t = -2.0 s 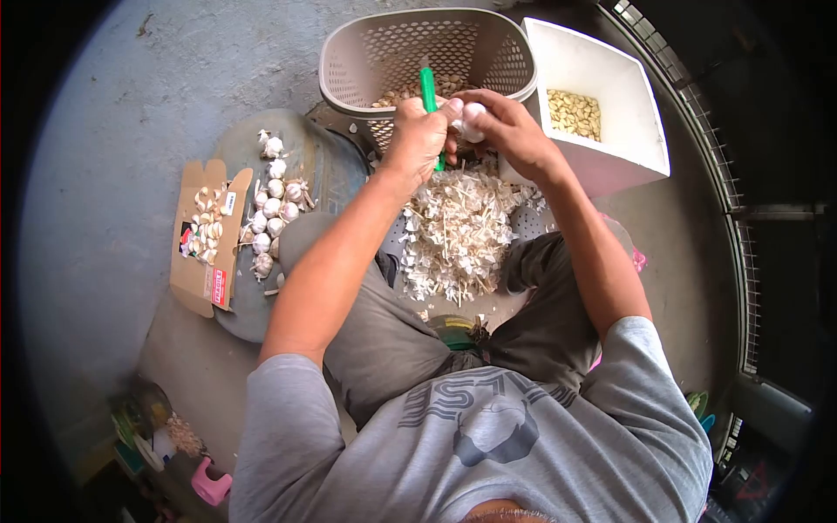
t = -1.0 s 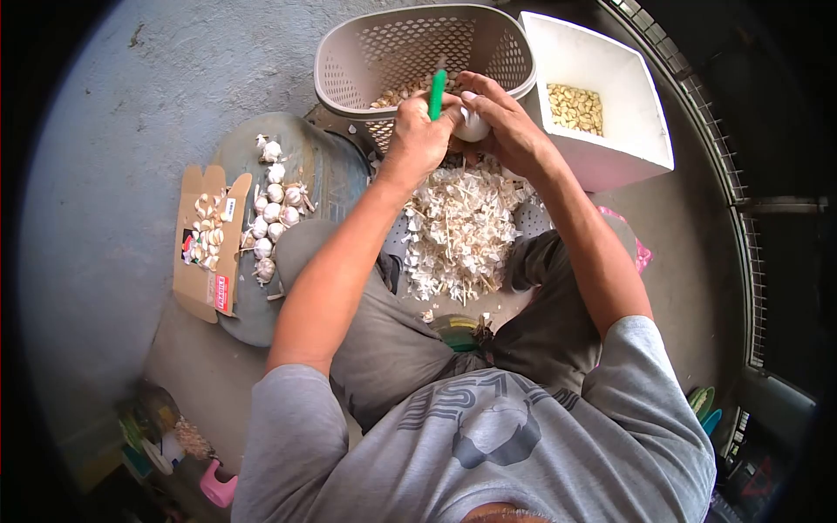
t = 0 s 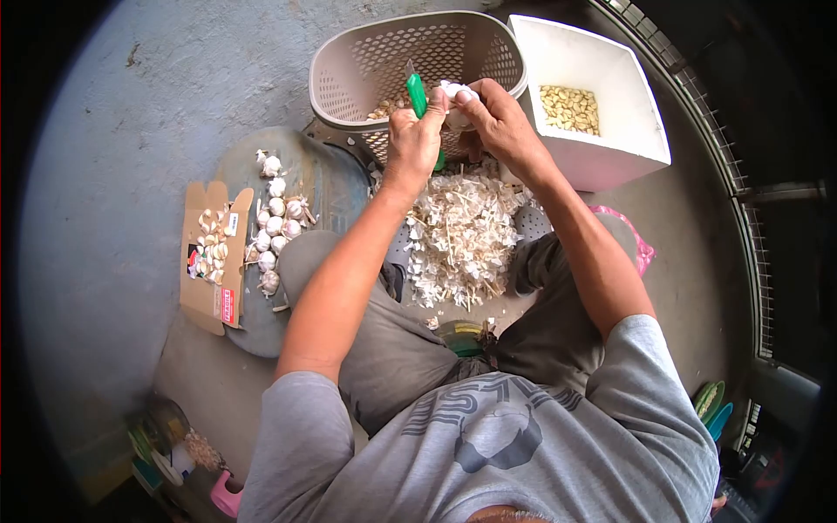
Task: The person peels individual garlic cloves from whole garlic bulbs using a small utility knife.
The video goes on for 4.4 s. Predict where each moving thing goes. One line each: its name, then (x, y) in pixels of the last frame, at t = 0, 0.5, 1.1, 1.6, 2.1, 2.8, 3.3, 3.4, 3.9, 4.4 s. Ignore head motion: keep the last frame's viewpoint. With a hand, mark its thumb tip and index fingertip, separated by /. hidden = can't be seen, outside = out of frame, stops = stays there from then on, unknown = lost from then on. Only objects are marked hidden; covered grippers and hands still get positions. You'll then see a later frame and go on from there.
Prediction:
green utility knife: (422, 111) (417, 122) (416, 119) (414, 120) (423, 125) (417, 128) (408, 122) (403, 122) (415, 130) (406, 111)
white garlic bulb: (456, 105) (453, 119) (445, 112) (443, 117) (445, 112) (443, 123) (439, 125) (443, 115) (452, 113) (449, 121)
left hand: (440, 90)/(452, 110) (438, 95)/(454, 108) (427, 84)/(446, 102) (431, 85)/(441, 100) (427, 86)/(448, 102) (424, 82)/(443, 106) (424, 89)/(435, 110) (418, 88)/(431, 105) (430, 92)/(441, 106) (435, 96)/(425, 103)
right hand: (460, 93)/(460, 102) (463, 94)/(465, 102) (463, 91)/(466, 96) (471, 108)/(474, 116) (443, 101)/(447, 93) (439, 102)/(450, 101) (442, 95)/(445, 110) (453, 92)/(451, 109) (466, 87)/(454, 107) (449, 90)/(443, 102)

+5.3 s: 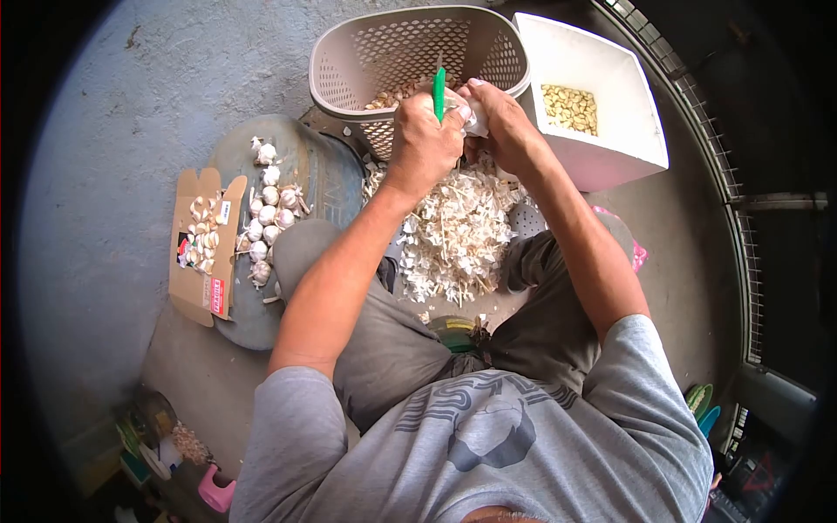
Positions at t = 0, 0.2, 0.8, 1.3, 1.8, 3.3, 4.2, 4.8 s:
green utility knife: (438, 107) (437, 113) (439, 129) (444, 129) (441, 105) (419, 115) (425, 116) (409, 109)
white garlic bulb: (469, 115) (470, 106) (490, 104) (484, 135) (460, 102) (441, 98) (446, 101) (433, 97)
left hand: (468, 107)/(464, 111) (468, 118)/(470, 124) (481, 119)/(474, 113) (463, 134)/(470, 101) (468, 95)/(469, 87) (435, 81)/(431, 78) (449, 82)/(450, 83) (432, 75)/(435, 85)
right hand: (481, 71)/(458, 96) (486, 69)/(462, 91) (494, 73)/(476, 87) (465, 117)/(456, 116) (475, 78)/(451, 89) (442, 114)/(446, 127) (459, 105)/(471, 113) (464, 138)/(464, 131)

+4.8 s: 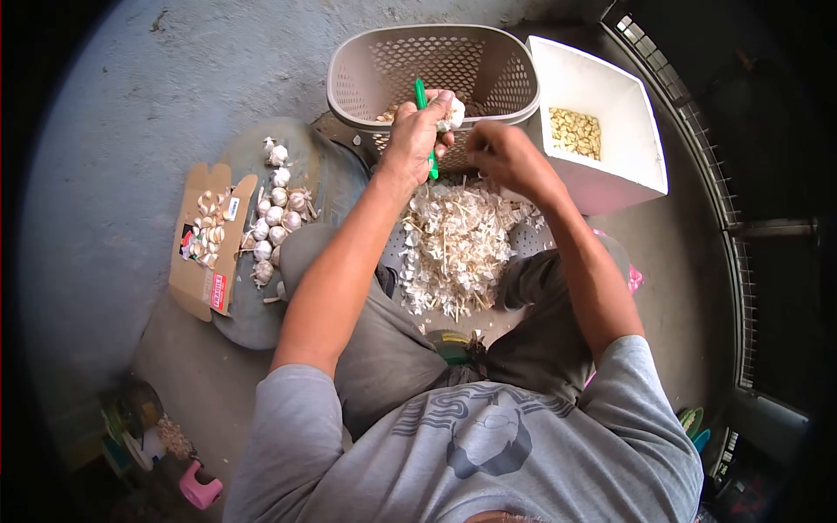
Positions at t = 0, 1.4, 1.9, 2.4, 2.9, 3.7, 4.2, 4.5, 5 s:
green utility knife: (425, 124) (428, 117) (422, 114) (430, 117) (435, 134) (420, 139) (408, 116) (411, 124) (437, 125)
white garlic bulb: (449, 114) (459, 122) (456, 123) (458, 119) (462, 128) (439, 129) (441, 115) (442, 123) (471, 154)
left hand: (450, 94)/(451, 102) (454, 86)/(464, 115) (442, 84)/(456, 119) (450, 88)/(458, 109) (454, 93)/(463, 118) (431, 98)/(443, 110) (416, 81)/(439, 100) (427, 74)/(441, 102) (462, 86)/(471, 115)
right hand: (475, 155)/(475, 149) (453, 118)/(465, 108) (472, 107)/(469, 110) (459, 105)/(468, 108) (459, 111)/(462, 108) (447, 121)/(448, 106) (433, 137)/(450, 117) (438, 140)/(452, 118) (474, 94)/(475, 108)

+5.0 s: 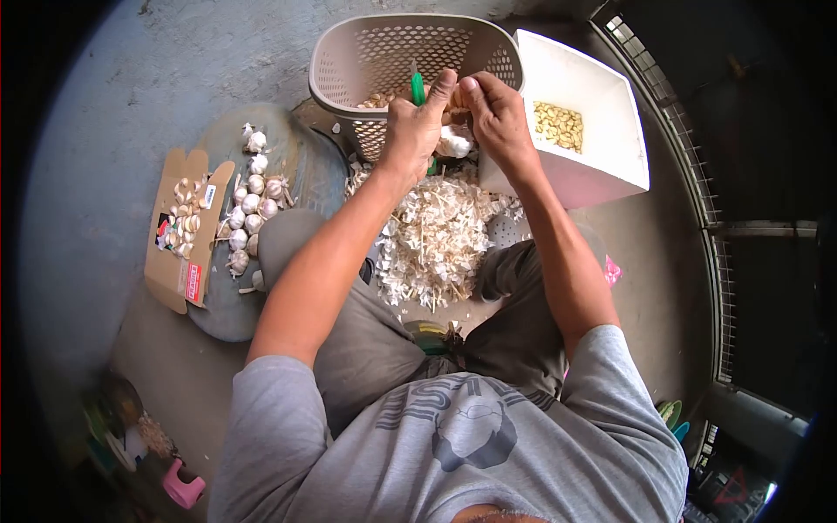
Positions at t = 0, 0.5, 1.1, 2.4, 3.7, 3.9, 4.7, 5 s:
green utility knife: (421, 111) (410, 106) (412, 116) (404, 110) (404, 94) (408, 94) (422, 99) (423, 99)
white garlic bulb: (454, 141) (444, 139) (439, 137) (434, 137) (438, 138) (441, 140) (440, 151) (434, 152)
garlic clove: hidden hidden hidden hidden (443, 90) (453, 92) (464, 89) (455, 97)
left hand: (449, 72)/(456, 102) (429, 76)/(442, 100) (430, 74)/(439, 95) (428, 69)/(431, 92) (430, 80)/(429, 82) (438, 87)/(438, 89) (455, 101)/(449, 101) (451, 99)/(444, 100)
right hand: (460, 81)/(460, 95) (440, 91)/(453, 91) (445, 96)/(459, 93) (432, 112)/(439, 105) (451, 84)/(439, 88) (467, 80)/(447, 75) (460, 94)/(459, 85) (450, 109)/(450, 93)

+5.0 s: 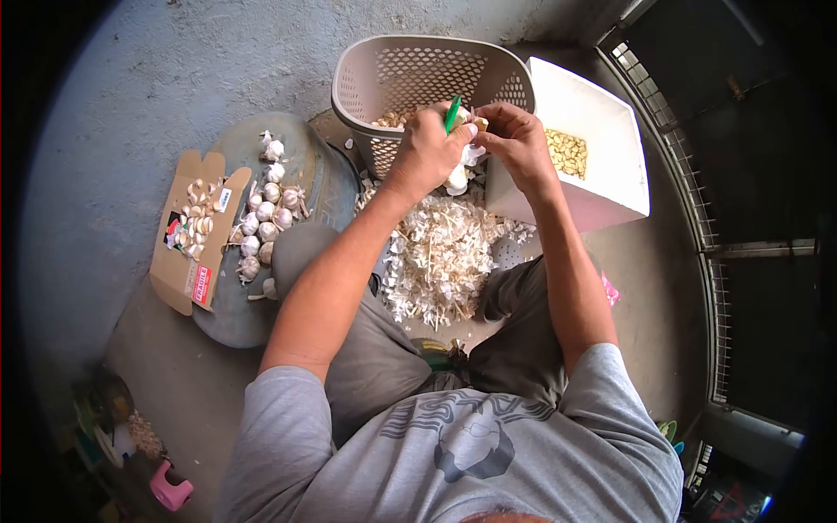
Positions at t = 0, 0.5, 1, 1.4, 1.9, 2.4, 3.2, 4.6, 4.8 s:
green utility knife: (449, 124) (447, 125) (445, 122) (440, 120) (441, 121) (447, 127) (447, 137) (430, 130) (433, 120)
garlic clove: (479, 124) (476, 135) (477, 133) (473, 130) (506, 131) hidden hidden hidden hidden
left hand: (476, 126)/(468, 126) (469, 126)/(461, 126) (471, 126)/(464, 129) (460, 124)/(449, 131) (464, 126)/(455, 137) (475, 138)/(469, 130) (478, 137)/(477, 128) (469, 112)/(469, 117) (472, 116)/(470, 120)
right hand: (473, 136)/(474, 120) (471, 147)/(474, 129) (473, 142)/(477, 128) (469, 138)/(471, 124) (509, 126)/(504, 117) (494, 120)/(486, 105) (481, 116)/(483, 130) (469, 121)/(464, 110) (465, 126)/(467, 117)

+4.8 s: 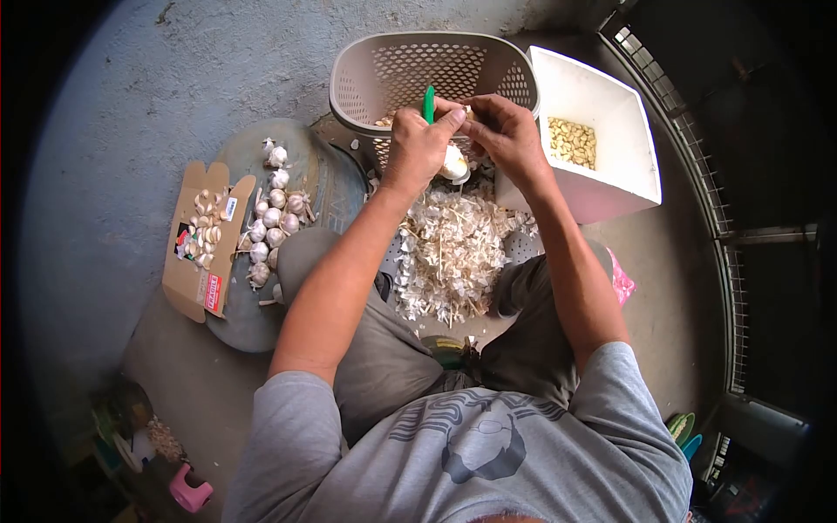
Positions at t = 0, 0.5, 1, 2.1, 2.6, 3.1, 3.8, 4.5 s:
green utility knife: (428, 118) (434, 116) (415, 110) (428, 119) (422, 123) (425, 132) (412, 128) (436, 140)
white garlic bulb: (452, 162) (457, 161) (444, 152) (455, 162) (451, 154) (448, 158) (448, 118) (456, 136)
garlic clove: (467, 114) (458, 119) (450, 125) (465, 114) (543, 129) hidden hidden hidden
left hand: (467, 111)/(466, 115) (460, 106)/(456, 118) (438, 102)/(439, 113) (458, 118)/(458, 118) (460, 105)/(459, 106) (460, 110)/(463, 119) (404, 77)/(437, 100) (452, 92)/(468, 119)
right hand: (461, 121)/(463, 112) (456, 121)/(463, 125) (443, 125)/(454, 126) (463, 112)/(473, 115) (554, 125)/(534, 113) (465, 123)/(461, 110) (467, 115)/(457, 113) (458, 137)/(456, 136)

